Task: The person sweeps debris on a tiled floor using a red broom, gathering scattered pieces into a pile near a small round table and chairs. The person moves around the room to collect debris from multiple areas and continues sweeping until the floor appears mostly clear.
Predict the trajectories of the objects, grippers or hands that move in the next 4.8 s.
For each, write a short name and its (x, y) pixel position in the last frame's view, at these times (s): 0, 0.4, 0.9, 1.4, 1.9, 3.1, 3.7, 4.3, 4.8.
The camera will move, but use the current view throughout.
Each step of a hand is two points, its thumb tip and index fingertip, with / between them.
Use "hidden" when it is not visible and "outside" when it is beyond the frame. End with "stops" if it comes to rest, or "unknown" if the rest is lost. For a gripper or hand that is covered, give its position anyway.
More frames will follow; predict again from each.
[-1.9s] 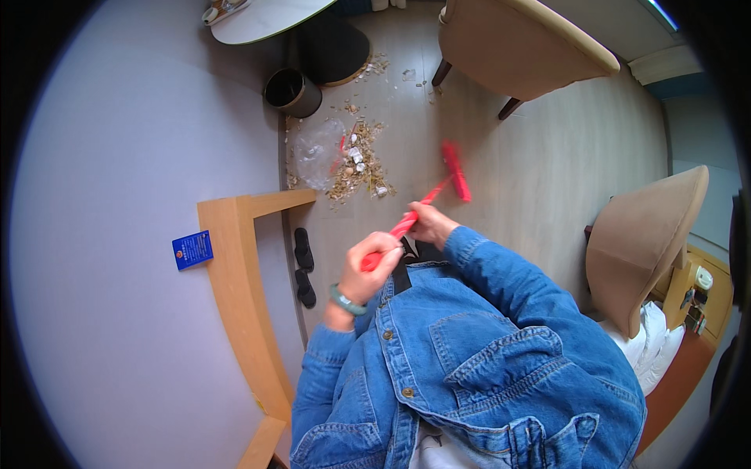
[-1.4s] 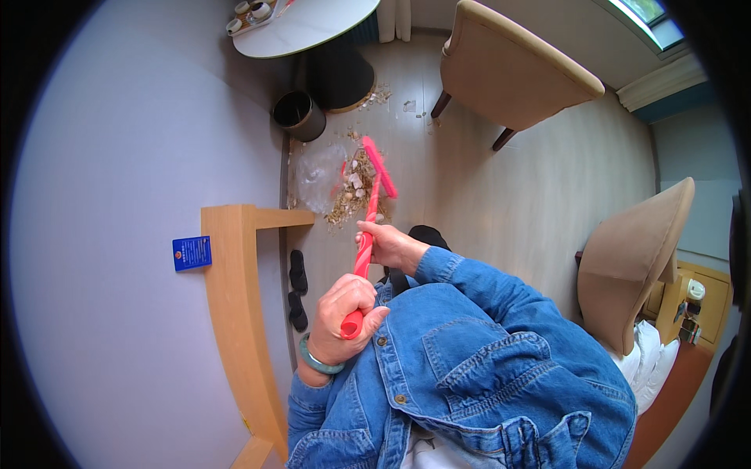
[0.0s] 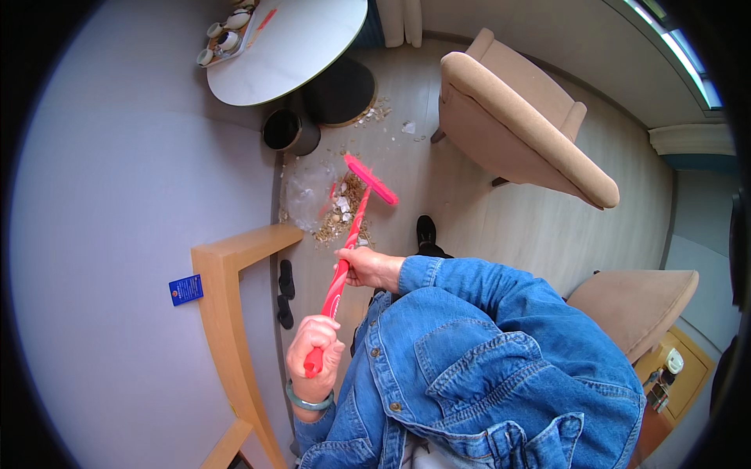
red broom: (351, 240) (395, 251) (423, 273) (343, 273) (356, 216) (334, 189) (352, 169) (323, 199) (368, 172)
pile of shells and paper scraps: (341, 208) (342, 219) (342, 219) (332, 233) (325, 221) (304, 181) (286, 188) (310, 187) (324, 189)
left hand: (344, 342)/(328, 350) (357, 341)/(344, 345) (389, 309)/(382, 311) (336, 359)/(321, 358) (349, 325)/(333, 319) (325, 241)/(318, 242) (346, 216)/(338, 220) (329, 263)/(312, 272) (347, 222)/(335, 231)
right hand: (336, 252)/(336, 263) (382, 247)/(379, 256) (420, 256)/(416, 260) (338, 259)/(338, 265) (358, 210)/(356, 218) (338, 202)/(339, 208) (355, 172)/(358, 178) (329, 212)/(330, 218) (368, 187)/(365, 190)

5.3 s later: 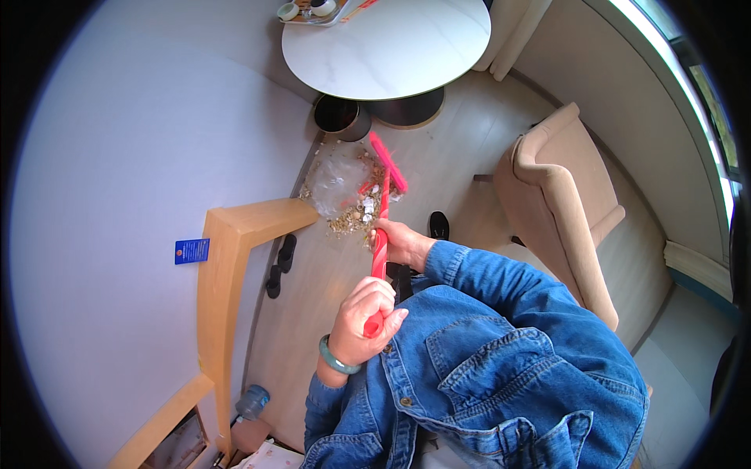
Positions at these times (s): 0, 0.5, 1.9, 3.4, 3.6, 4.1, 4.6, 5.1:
red broom: (383, 220) (412, 207) (332, 273) (280, 245) (273, 285) (289, 329) (292, 285) (286, 264)
pile of shells and paper scraps: (366, 206) (345, 211) (321, 234) (315, 227) (315, 227) (315, 227) (315, 227) (334, 206)
left hand: (403, 309)/(386, 313) (393, 251)/(385, 262) (347, 327)/(334, 332) (282, 324)/(264, 329) (278, 374)/(265, 377) (290, 352)/(282, 360) (293, 279)/(290, 288) (297, 260)/(290, 272)
right hand: (372, 221)/(370, 226) (406, 198)/(406, 202) (337, 252)/(340, 256) (307, 243)/(308, 247) (306, 283)/(309, 288) (307, 323)/(312, 324) (305, 276)/(313, 278) (301, 248)/(308, 254)

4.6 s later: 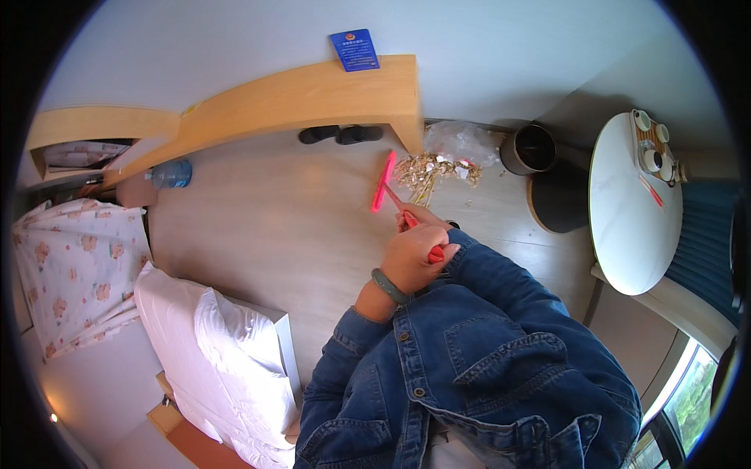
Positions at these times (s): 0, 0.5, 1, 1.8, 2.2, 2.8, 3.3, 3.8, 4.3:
red broom: (406, 215) (449, 217) (402, 241) (349, 270) (314, 286) (335, 290) (353, 289) (340, 290) (293, 235)
pile of shells and paper scraps: (429, 174) (449, 178) (457, 183) stops
left hand: (454, 248)/(442, 247) (501, 268)/(485, 263) (433, 324)/(415, 319) (368, 314)/(353, 310) (317, 351)/(301, 352) (365, 329)/(351, 327) (388, 342)/(373, 343) (385, 341)/(372, 340) (325, 268)/(314, 268)
right hand: (399, 206)/(403, 217) (448, 207)/(449, 220) (401, 235)/(404, 243) (358, 259)/(361, 268) (327, 278)/(332, 282) (343, 277)/(348, 282) (363, 267)/(369, 275) (346, 272)/(353, 274) (302, 224)/(306, 228)

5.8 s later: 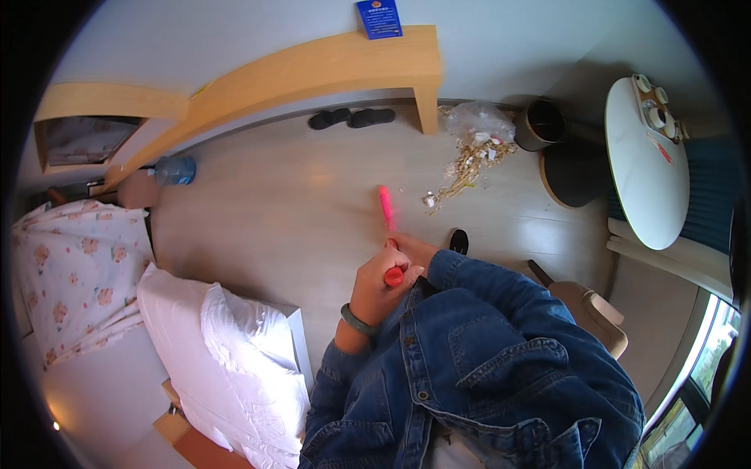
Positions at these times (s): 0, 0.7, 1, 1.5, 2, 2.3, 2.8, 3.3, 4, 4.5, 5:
red broom: (391, 238) (381, 221) (374, 229) (421, 243) (446, 217) (463, 222) (458, 164) (473, 97) (470, 74) (460, 73) (446, 108)
pile of shells and paper scraps: (472, 161) (476, 158) (480, 159) (476, 161) (476, 161) (476, 161) (476, 161) (493, 144) (512, 128) (519, 132) (518, 116)
left hand: (414, 268)/(406, 266) (335, 272)/(331, 274) (310, 314)/(295, 307) (359, 270)/(354, 262) (415, 238)/(422, 222) (443, 219)/(451, 210) (452, 136)/(447, 131) (458, 67)/(450, 58) (431, 56)/(428, 41) (407, 48)/(407, 35) (388, 62)/(392, 49)
right hand: (385, 233)/(389, 243) (384, 208)/(381, 216) (375, 221)/(371, 228) (419, 237)/(412, 236) (441, 218)/(435, 217) (455, 226)/(451, 225) (451, 173)/(446, 172) (462, 108)/(459, 105) (452, 80)/(448, 78) (445, 76)/(441, 75) (426, 110)/(424, 111)

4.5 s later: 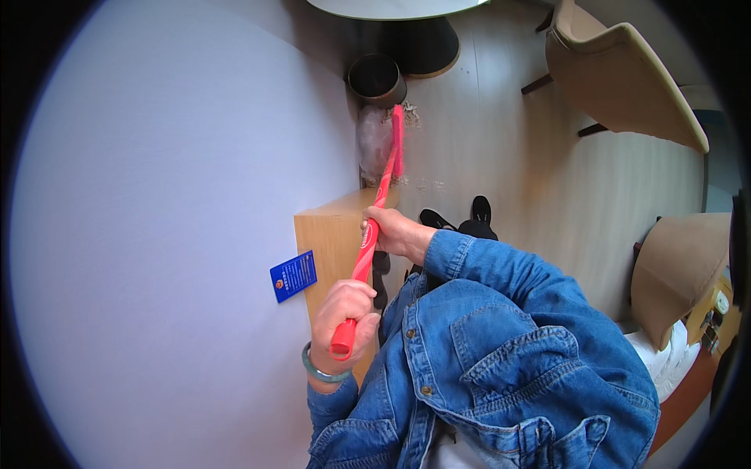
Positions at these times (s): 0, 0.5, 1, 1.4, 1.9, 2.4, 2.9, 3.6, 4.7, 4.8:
red broom: (374, 217) (419, 233) (391, 228) (413, 228) (395, 208) (425, 146) (379, 192) (411, 170) (421, 157) (424, 160)
pile of shells and paper scraps: (408, 121) (398, 129) (398, 129) (398, 129) (397, 137) (394, 117) (389, 139) (401, 139) stops
left hand: (381, 311)/(367, 315) (399, 329)/(386, 329) (395, 310)/(376, 310) (397, 327)/(379, 324) (402, 316)/(386, 311) (403, 196)/(400, 192) (351, 255)/(348, 251) (382, 248)/(377, 245) (367, 206)/(376, 207) (379, 212)/(384, 215)
right hand: (362, 214)/(362, 219) (403, 235)/(406, 237) (378, 222)/(381, 226) (398, 226)/(402, 228) (383, 207)/(385, 211) (416, 145)/(415, 149) (368, 199)/(367, 204) (403, 175)/(398, 180) (404, 165)/(404, 171) (407, 168)/(407, 174)

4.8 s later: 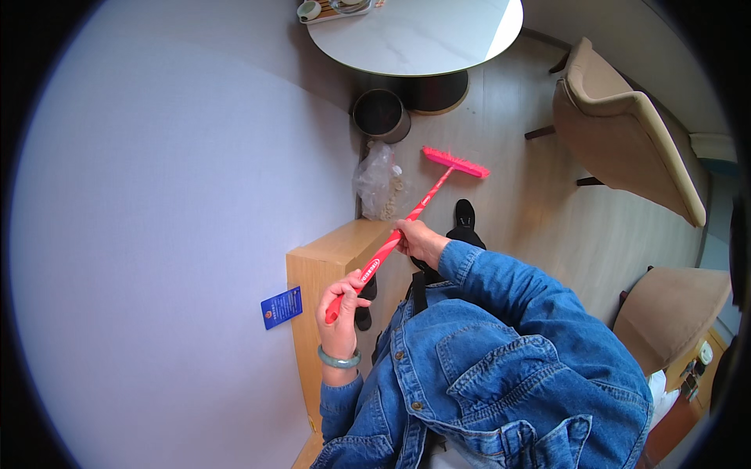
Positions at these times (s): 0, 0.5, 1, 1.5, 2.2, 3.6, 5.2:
red broom: (404, 226) (401, 230) (394, 247) (372, 250) (455, 263) (482, 315) (467, 361)
left hand: (350, 286)/(355, 287) (364, 298)/(365, 300) (368, 339)/(355, 340) (346, 326)/(339, 333) (413, 319)/(407, 321) (470, 394)/(465, 400) (476, 446)/(471, 447)
right hand: (393, 223)/(392, 228) (392, 223)/(388, 227) (392, 236)/(387, 242) (367, 241)/(363, 243) (446, 243)/(442, 245) (450, 283)/(446, 288) (446, 315)/(444, 325)

